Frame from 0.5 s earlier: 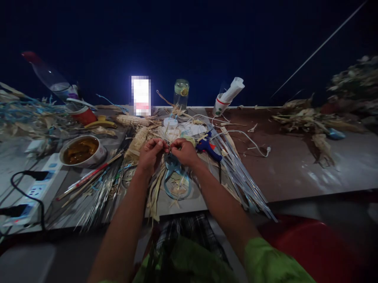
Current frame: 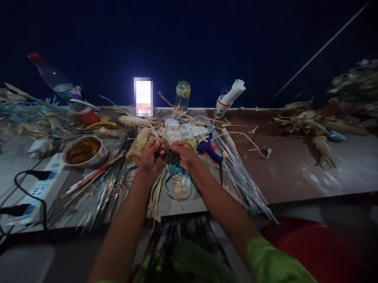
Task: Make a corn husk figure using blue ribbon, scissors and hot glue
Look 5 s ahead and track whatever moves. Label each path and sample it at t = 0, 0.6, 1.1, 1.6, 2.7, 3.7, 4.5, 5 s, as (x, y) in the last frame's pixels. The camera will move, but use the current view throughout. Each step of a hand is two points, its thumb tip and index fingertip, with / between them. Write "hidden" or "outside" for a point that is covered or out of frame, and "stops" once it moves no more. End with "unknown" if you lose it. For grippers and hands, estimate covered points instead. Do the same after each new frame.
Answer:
small corn husk figure: (167, 145) (154, 140) (150, 140) stops
black-handled scissors: hidden (178, 149) hidden hidden (172, 148) (168, 150) (179, 144) (175, 146)
blue ribbon: (175, 171) (175, 171) (175, 171) (175, 171) (186, 170) (182, 171) (181, 171) (178, 172)
long thin corn husk strip: hidden hidden hidden hidden (141, 151) (142, 156) (141, 165) (142, 174)
left hand: (161, 142)/(160, 143) (150, 137)/(148, 139) (144, 136)/(143, 138) (147, 137)/(145, 138) (143, 134)/(142, 138) (143, 135)/(142, 137) (149, 136)/(149, 137) (151, 139)/(152, 140)
right hand: (170, 148)/(171, 148) (185, 134)/(183, 132) (177, 146)/(176, 144) (174, 150)/(173, 148) (180, 158)/(172, 153) (171, 159)/(166, 157) (179, 152)/(181, 145) (176, 149)/(177, 149)

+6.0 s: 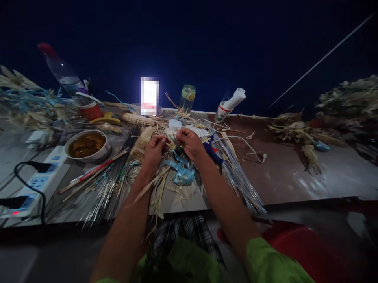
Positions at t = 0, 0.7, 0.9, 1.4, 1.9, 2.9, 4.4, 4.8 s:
small corn husk figure: (169, 140) (171, 140) (168, 139) (172, 141) (172, 142) (172, 141) (175, 142) (179, 141)
long thin corn husk strip: (146, 187) (150, 193) (150, 194) (153, 195) (155, 198) hidden hidden hidden
left hand: (167, 139)/(165, 140) (169, 140)/(166, 140) (167, 140)/(165, 139) (168, 141)/(168, 140) (168, 141)/(167, 140) (171, 142)/(170, 142) (177, 142)/(172, 142) (181, 144)/(175, 144)
right hand: (176, 135)/(179, 135) (180, 136)/(182, 141) (187, 133)/(188, 139) (176, 139)/(176, 144) (177, 136)/(175, 147) (174, 137)/(173, 150) (181, 136)/(179, 140) (182, 136)/(182, 139)

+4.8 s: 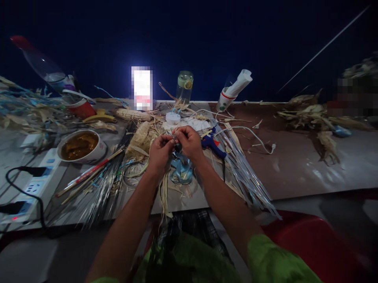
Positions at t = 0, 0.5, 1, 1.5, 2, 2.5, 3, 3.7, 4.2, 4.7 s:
small corn husk figure: (174, 137) (173, 136) (174, 136) (174, 137) (174, 136) (176, 136) (173, 137) (161, 135) (157, 135) (156, 135)
left hand: (177, 140)/(171, 140) (176, 139)/(172, 141) (175, 139)/(172, 140) (175, 139)/(172, 139) (175, 139)/(172, 138) (175, 140)/(176, 138) (173, 139)/(175, 139) (163, 135)/(162, 135) (158, 134)/(156, 134) (159, 136)/(156, 135)
right hand: (177, 132)/(178, 135) (178, 131)/(177, 134) (176, 134)/(176, 137) (176, 133)/(177, 137) (175, 132)/(176, 136) (176, 131)/(177, 136) (174, 133)/(174, 137) (189, 125)/(185, 128) (217, 146)/(220, 142) (215, 149)/(217, 145)

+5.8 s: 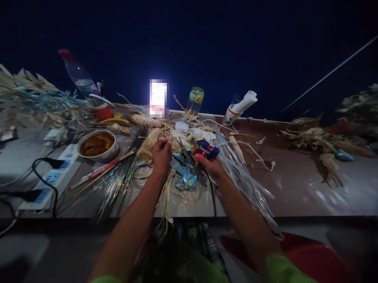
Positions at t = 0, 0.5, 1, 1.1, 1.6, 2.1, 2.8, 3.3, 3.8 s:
blue hot glue gun: (207, 149) (199, 154) (197, 154) (198, 154) (198, 153) stops
right hand: (194, 154)/(193, 152) (188, 159)/(189, 157) stops

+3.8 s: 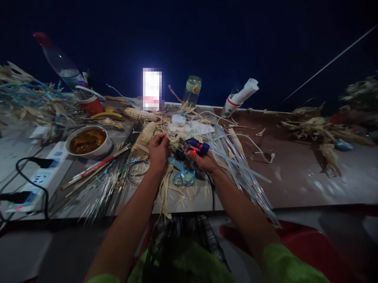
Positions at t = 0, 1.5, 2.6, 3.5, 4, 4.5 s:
small corn husk figure: (168, 137) (176, 138) (181, 138) stops
blue hot glue gun: (198, 146) (217, 156) stops
left hand: (170, 135)/(168, 137) (175, 138)/(175, 140) (179, 141)/(179, 140) (180, 142)/(180, 142) stops
right hand: (187, 153)/(185, 151) (179, 137)/(179, 138) (184, 137)/(184, 139) (183, 140)/(184, 141) (185, 134)/(183, 141) (184, 137)/(183, 139)

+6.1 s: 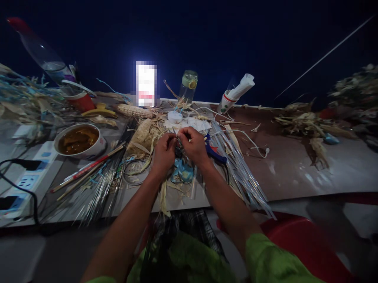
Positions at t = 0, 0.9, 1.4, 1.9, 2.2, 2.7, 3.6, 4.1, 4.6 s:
small corn husk figure: (178, 136) (176, 136) (181, 137) (184, 138) (184, 139) (180, 138) (169, 132) (164, 132) (150, 131)
left hand: (177, 140)/(179, 139) (174, 138)/(174, 139) (181, 141)/(179, 142) (186, 144)/(182, 140) (184, 142)/(183, 141) (178, 139)/(179, 139) (166, 132)/(167, 133) (160, 130)/(161, 131) (146, 128)/(147, 129)
right hand: (180, 134)/(179, 136) (184, 129)/(183, 131) (182, 131)/(183, 136) (186, 128)/(187, 133) (188, 127)/(188, 133) (200, 120)/(188, 128) (188, 119)/(188, 124) (182, 128)/(180, 130) (172, 156)/(163, 155)

